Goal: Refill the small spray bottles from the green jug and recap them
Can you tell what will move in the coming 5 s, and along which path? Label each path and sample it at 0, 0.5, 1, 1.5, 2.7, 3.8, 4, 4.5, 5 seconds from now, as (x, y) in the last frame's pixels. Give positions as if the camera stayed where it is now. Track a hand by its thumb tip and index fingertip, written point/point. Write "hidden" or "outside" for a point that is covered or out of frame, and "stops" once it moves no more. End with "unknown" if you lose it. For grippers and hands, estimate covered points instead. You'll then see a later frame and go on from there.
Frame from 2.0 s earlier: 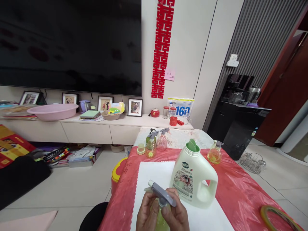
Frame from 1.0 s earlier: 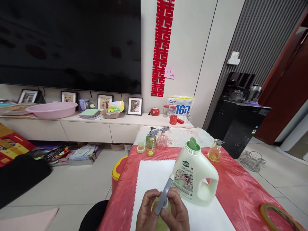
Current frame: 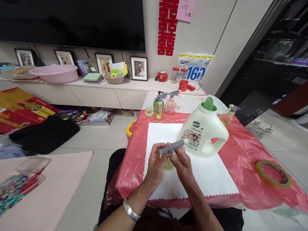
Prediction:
round yellow spray bottle with grey trigger: (168, 161) (169, 160) (168, 161) (173, 158) (176, 169) (256, 131) (247, 127) (238, 127) (237, 127)
left hand: (167, 152)/(165, 147) (168, 151)/(165, 145) (166, 150)/(165, 146) (157, 153)/(164, 150) (161, 159)/(180, 175) (161, 150)/(162, 145) stops
right hand: (171, 155)/(167, 147) (169, 156)/(167, 152) (170, 157)/(170, 152) (182, 155)/(181, 147) (181, 189)/(174, 154) (243, 132)/(259, 126) (236, 127)/(250, 122) (235, 124)/(240, 122) unknown

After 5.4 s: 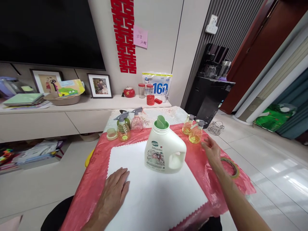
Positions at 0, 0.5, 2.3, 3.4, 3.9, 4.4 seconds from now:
ribbed yellow spray bottle: (123, 130) (123, 130) (122, 134) (128, 170) (132, 181) (133, 182)
grey trigger spray head with tube: (122, 116) (122, 116) (120, 117) (130, 154) (136, 162) (132, 167)
left hand: (127, 182)/(129, 173) (127, 182)/(129, 173) (123, 123)/(122, 120) (133, 175)/(126, 161) (142, 187)/(128, 170) (136, 179)/(132, 171)
right hand: (202, 140)/(206, 138) (193, 161)/(196, 160) (196, 164)/(195, 162) (189, 172)/(192, 168) (136, 192)/(135, 182) (119, 177)/(127, 171)

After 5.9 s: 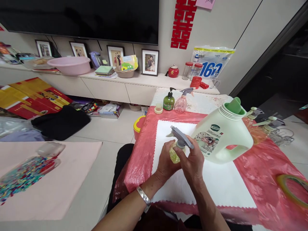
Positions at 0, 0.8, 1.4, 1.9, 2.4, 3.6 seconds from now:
grey trigger spray head with tube: (181, 138) (181, 144) (223, 120) (165, 123) (166, 132) (167, 131)
left hand: (187, 156)/(181, 146) (187, 159)/(177, 142) (184, 162)/(174, 142) (184, 162)/(175, 142) (184, 162)/(175, 142) (184, 159)/(174, 141)
right hand: (177, 145)/(182, 136) (181, 147)/(180, 140) (202, 123)/(210, 108) (167, 124)/(169, 122) (168, 129)/(170, 126) (231, 138)/(229, 146)

